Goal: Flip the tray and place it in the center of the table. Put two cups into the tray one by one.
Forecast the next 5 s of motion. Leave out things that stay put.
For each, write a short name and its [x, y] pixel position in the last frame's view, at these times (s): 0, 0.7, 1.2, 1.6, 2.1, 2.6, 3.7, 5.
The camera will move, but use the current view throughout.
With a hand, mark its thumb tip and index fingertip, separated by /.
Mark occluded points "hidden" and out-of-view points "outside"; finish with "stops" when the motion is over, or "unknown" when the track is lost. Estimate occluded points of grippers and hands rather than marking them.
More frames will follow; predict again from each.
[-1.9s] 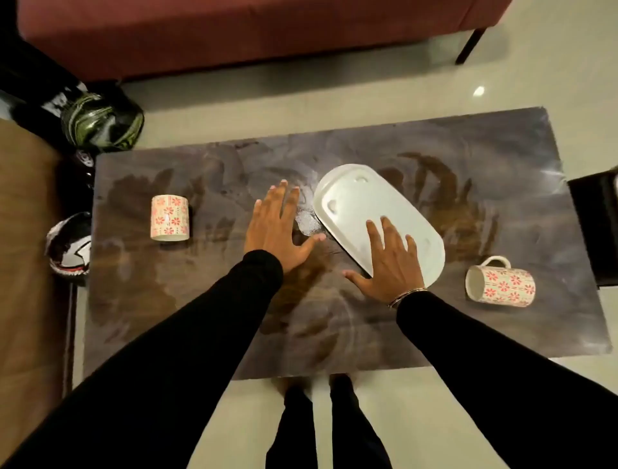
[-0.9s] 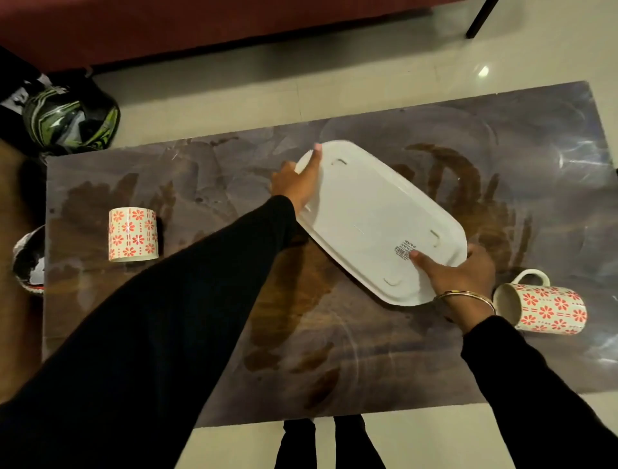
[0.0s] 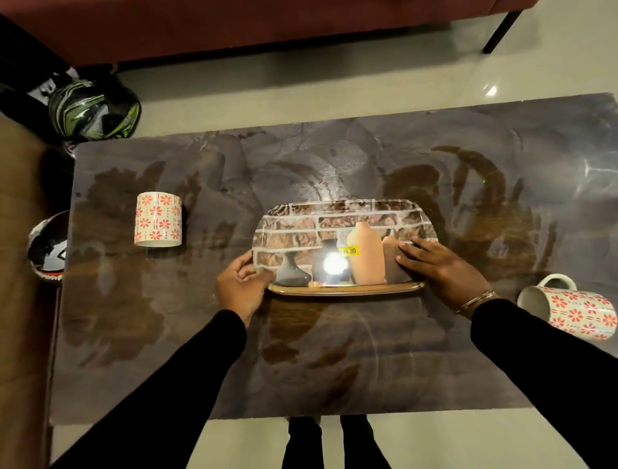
cream mug with red flower pattern: [569, 311] [569, 311] [569, 311] [569, 311] [565, 301] [417, 242] [395, 236] [395, 236]
cream mug with red flower pattern: [158, 219] [158, 219] [158, 219] [158, 219] [158, 219] [158, 219] [158, 219] [276, 228]
left hand: [274, 274]/[257, 256] [273, 269]/[248, 260] [370, 267]/[361, 244] [480, 293]/[472, 268] [473, 294]/[465, 269] [364, 269]/[343, 230] [254, 293]/[241, 276] [237, 283]/[233, 275]
right hand: [415, 267]/[399, 258] [418, 289]/[396, 260] [461, 292]/[444, 266] [593, 297]/outside [554, 279]/[553, 295] [385, 254]/[432, 223] [274, 283]/[292, 273] [253, 253]/[279, 211]

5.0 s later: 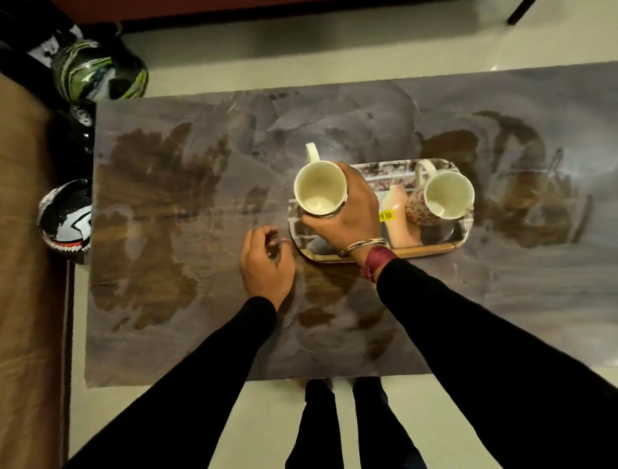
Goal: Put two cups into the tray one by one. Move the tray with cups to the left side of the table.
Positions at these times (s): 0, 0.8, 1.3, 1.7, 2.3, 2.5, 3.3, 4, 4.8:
rounded serving tray with printed top and white underside: [380, 211] [380, 211] [380, 212] [360, 202] [206, 195] [176, 186] [156, 181] [157, 179] [147, 181]
cream mug with red flower pattern: [441, 198] [441, 198] [441, 198] [421, 178] [196, 133] [145, 123] [101, 119] [105, 117] [113, 120]
cream mug with red flower pattern: [321, 189] [342, 206] [342, 206] [318, 205] [177, 222] [156, 216] [136, 203] [128, 200] [109, 204]
left hand: [280, 244]/[276, 236] [301, 223]/[287, 217] [300, 212]/[291, 212] [277, 218]/[268, 221] [157, 266]/[157, 277] [148, 261]/[145, 273] [141, 249]/[140, 261] [138, 253]/[144, 263] [195, 218]/[105, 155]
right hand: [302, 211]/[329, 169] [432, 247]/[442, 238] [462, 206]/[463, 197] [443, 175]/[438, 180] [231, 118]/[230, 111] [183, 110]/[177, 100] [143, 108]/[134, 101] [159, 98]/[150, 83] [222, 188]/[246, 103]

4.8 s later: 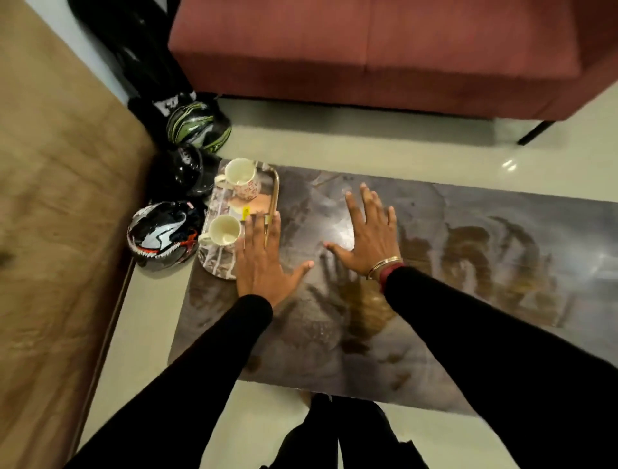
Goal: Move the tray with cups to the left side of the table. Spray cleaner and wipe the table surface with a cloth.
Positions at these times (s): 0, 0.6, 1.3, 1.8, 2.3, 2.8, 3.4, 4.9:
left hand: [313, 259]/[270, 213] [420, 272]/[376, 190] outside outside outside outside outside outside
right hand: [326, 242]/[351, 194] [428, 266]/[491, 205] outside outside outside outside outside outside

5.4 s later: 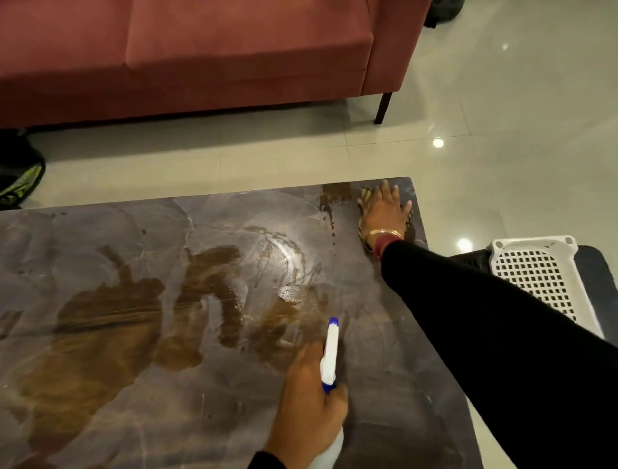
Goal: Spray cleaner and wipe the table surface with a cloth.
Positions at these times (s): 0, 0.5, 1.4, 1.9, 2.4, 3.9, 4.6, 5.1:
white spray bottle with blue nozzle: [326, 401] [326, 388] [344, 463] outside outside outside outside outside
dark checkered cloth: [380, 206] [369, 209] [349, 297] [355, 280] [373, 203] [427, 331] [431, 424] [336, 375]
left hand: [336, 385]/[338, 360] [340, 363]/[338, 342] [354, 447]/[352, 422] outside/[357, 466] outside/[361, 458] outside outside outside
right hand: [367, 208]/[376, 187] [363, 225]/[363, 192] [352, 314]/[338, 276] [351, 300]/[342, 261] [364, 219]/[367, 187] [420, 346]/[414, 301] [422, 441]/[416, 387] [328, 395]/[323, 345]

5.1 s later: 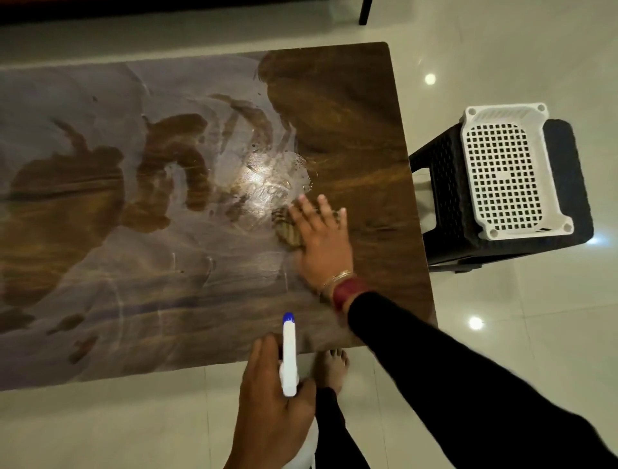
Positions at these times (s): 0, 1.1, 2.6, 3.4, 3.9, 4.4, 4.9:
white spray bottle with blue nozzle: [292, 408] [210, 360] [161, 218] [116, 227] [88, 271] [76, 350] [88, 426]
dark checkered cloth: [302, 225] [318, 173] [228, 68] [166, 81] [226, 83] [226, 202] [199, 300]
left hand: [306, 375]/[296, 362] [234, 329]/[226, 307] [180, 198]/[175, 177] [135, 203]/[127, 193] [114, 238]/[111, 221] [111, 315]/[105, 293] [119, 393]/[112, 364]
right hand: [297, 252]/[292, 209] [298, 196]/[317, 160] [220, 95]/[223, 58] [165, 103]/[154, 66] [218, 106]/[223, 68] [222, 228]/[221, 186] [194, 330]/[188, 286]

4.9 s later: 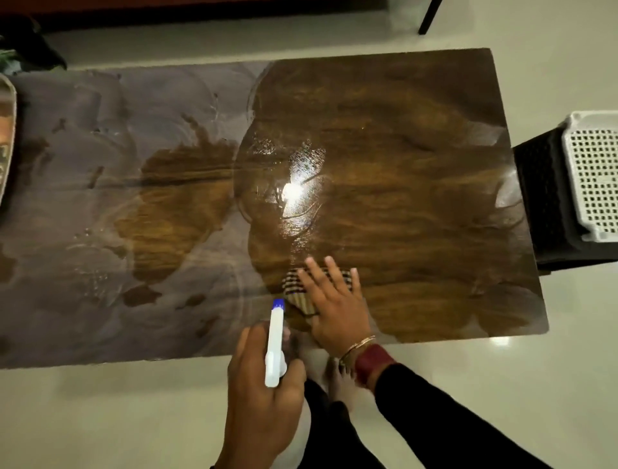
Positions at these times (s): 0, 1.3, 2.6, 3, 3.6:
white spray bottle with blue nozzle: [280, 392] [217, 416] [103, 332] [114, 285] [119, 225]
dark checkered cloth: [313, 288] [272, 308] [195, 278] [306, 146] [264, 137]
left hand: [296, 364]/[294, 336] [235, 380]/[232, 364] [128, 296]/[127, 272] [134, 256]/[134, 231] [140, 207]/[132, 170]
right hand: [311, 316]/[301, 275] [271, 336]/[260, 292] [166, 305]/[161, 269] [289, 166]/[310, 138] [260, 159]/[262, 124]

